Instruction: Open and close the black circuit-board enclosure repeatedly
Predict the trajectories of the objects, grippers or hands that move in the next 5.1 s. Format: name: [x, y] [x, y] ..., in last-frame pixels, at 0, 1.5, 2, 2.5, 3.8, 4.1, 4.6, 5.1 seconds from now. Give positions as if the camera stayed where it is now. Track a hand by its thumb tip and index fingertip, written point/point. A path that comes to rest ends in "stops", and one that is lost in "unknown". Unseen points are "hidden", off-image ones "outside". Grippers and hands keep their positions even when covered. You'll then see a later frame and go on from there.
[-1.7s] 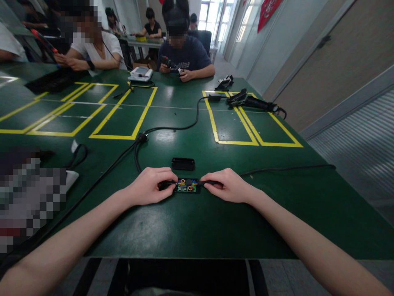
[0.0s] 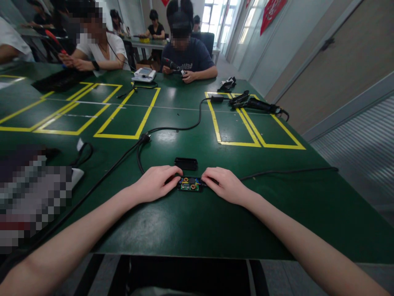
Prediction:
black enclosure lid: [186, 164] [189, 166] [190, 171] [191, 172] [192, 182] [193, 182] [192, 182] [191, 178]
left hand: [178, 179]/[180, 178] [182, 196]/[186, 159] [181, 193]/[190, 163] [182, 193]/[190, 165] [185, 185]/[179, 187] [183, 184]/[185, 185] [183, 192]/[182, 189] [184, 187]/[186, 179]
right hand: [202, 178]/[204, 185] [206, 171]/[200, 163] [203, 175]/[203, 174] [202, 175]/[204, 172] [208, 175]/[215, 182] [203, 181]/[207, 184] [197, 198]/[198, 185] [194, 189]/[195, 179]

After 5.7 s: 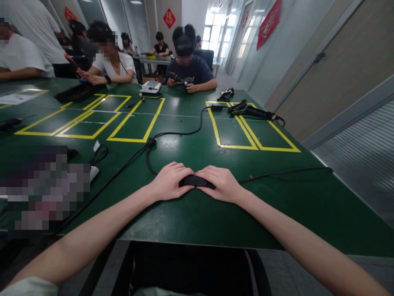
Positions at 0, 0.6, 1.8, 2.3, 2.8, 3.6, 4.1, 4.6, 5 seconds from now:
black enclosure lid: [194, 179] [197, 180] [254, 136] [273, 138] [268, 143] hidden hidden hidden hidden
black enclosure base: [194, 184] [197, 186] [252, 140] [271, 142] [268, 147] [265, 150] [264, 148] [238, 155] [214, 161]
circuit board with black power cord: hidden hidden hidden hidden hidden [270, 144] [273, 143] [244, 152] [220, 159]
left hand: [194, 187]/[192, 179] [195, 180]/[195, 177] [192, 182]/[196, 179] [193, 184]/[194, 184] [194, 183]/[195, 185] [195, 185]/[195, 188] [195, 185]/[194, 188] [196, 187]/[194, 191] [194, 179]/[197, 174]
right hand: [198, 187]/[191, 179] [200, 188]/[194, 178] [252, 138]/[253, 128] [265, 140]/[272, 138] [260, 146]/[267, 145] [266, 146]/[274, 141] [264, 147]/[273, 139] unknown

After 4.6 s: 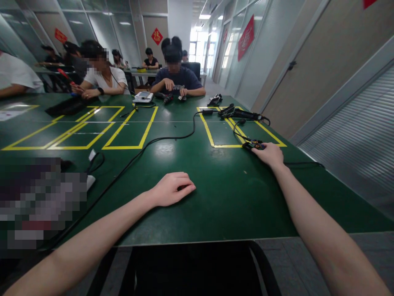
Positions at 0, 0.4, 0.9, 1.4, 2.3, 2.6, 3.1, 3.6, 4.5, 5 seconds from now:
black enclosure base: [231, 154] [210, 162] [180, 215] [183, 216] [192, 201] [192, 200] [192, 201] [193, 190] [193, 192] [193, 182]
circuit board with black power cord: [238, 151] [215, 160] [199, 177] [200, 174] [195, 180] [195, 182] [195, 183] [193, 178] [192, 187] [192, 177]
left hand: [195, 187]/[193, 192] [191, 180]/[195, 174] [195, 196]/[197, 173] [186, 206]/[195, 170] [196, 202]/[198, 170] [186, 181]/[189, 175] [183, 185]/[183, 185] [183, 179]/[182, 181] [179, 184]/[178, 186] [180, 175]/[178, 178]

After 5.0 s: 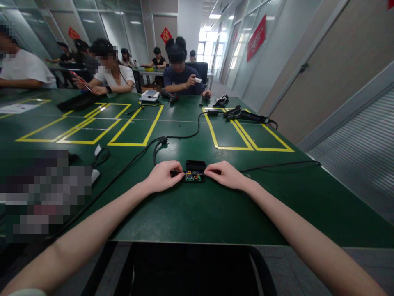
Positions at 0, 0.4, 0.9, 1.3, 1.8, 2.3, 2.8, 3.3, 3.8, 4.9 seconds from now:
black enclosure lid: [196, 165] [196, 165] [195, 166] [195, 166] [193, 172] stops
left hand: [182, 175]/[179, 177] [183, 176]/[182, 175] [187, 173]/[191, 167] [186, 174]/[188, 172] [185, 174]/[187, 171] [184, 185]/[187, 174] [186, 184]/[187, 176] [186, 184]/[188, 176] [186, 182]/[188, 174] [185, 181]/[187, 172]
right hand: [203, 174]/[205, 179] [205, 173]/[211, 181] [205, 170]/[201, 163] [203, 170]/[201, 164] [201, 175]/[200, 171] [199, 181]/[199, 175] [200, 183]/[198, 175] [198, 184]/[193, 175] [197, 182]/[193, 173] [197, 178]/[194, 170]

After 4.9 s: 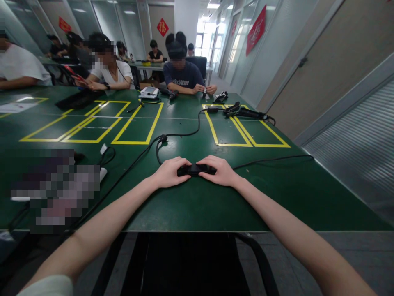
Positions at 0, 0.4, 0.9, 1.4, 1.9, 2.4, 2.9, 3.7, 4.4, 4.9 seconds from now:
black enclosure lid: [195, 169] [195, 169] [197, 168] [197, 169] [198, 168] [197, 169] [198, 170] [201, 167] [203, 173] [208, 177]
black enclosure base: [195, 174] [195, 175] [197, 174] [197, 175] [197, 174] [197, 174] [198, 175] [199, 179] [201, 180] [208, 183]
left hand: [188, 176]/[189, 168] [188, 176]/[192, 166] [188, 176]/[194, 166] [189, 176]/[193, 167] [190, 176]/[191, 169] [193, 175]/[192, 170] [196, 173]/[191, 170] [194, 183]/[197, 165] [197, 181]/[192, 169] [203, 184]/[195, 175]
right hand: [198, 173]/[196, 166] [200, 175]/[198, 168] [201, 175]/[200, 167] [200, 176]/[202, 170] [202, 177]/[202, 170] [200, 176]/[201, 170] [198, 177]/[200, 172] [204, 167]/[199, 168] [203, 180]/[200, 173] [208, 185]/[206, 180]

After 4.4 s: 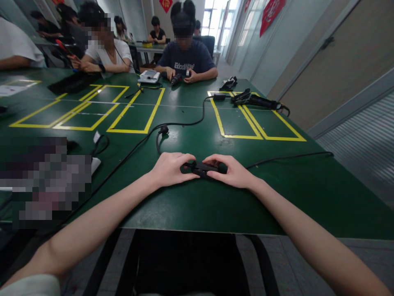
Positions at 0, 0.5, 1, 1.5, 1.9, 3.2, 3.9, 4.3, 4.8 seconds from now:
black enclosure lid: [206, 167] [212, 172] [206, 169] [204, 163] [204, 164] hidden hidden hidden hidden
black enclosure base: [203, 174] [211, 178] [206, 175] [204, 169] [204, 169] hidden [286, 148] hidden hidden
left hand: [199, 175]/[194, 162] [205, 180]/[197, 168] [198, 172]/[198, 166] [200, 172]/[197, 161] [202, 172]/[199, 162] [196, 182]/[202, 176] stops
right hand: [206, 174]/[202, 166] [211, 181]/[209, 175] [208, 182]/[204, 167] [206, 174]/[204, 161] [206, 174]/[203, 162] unknown

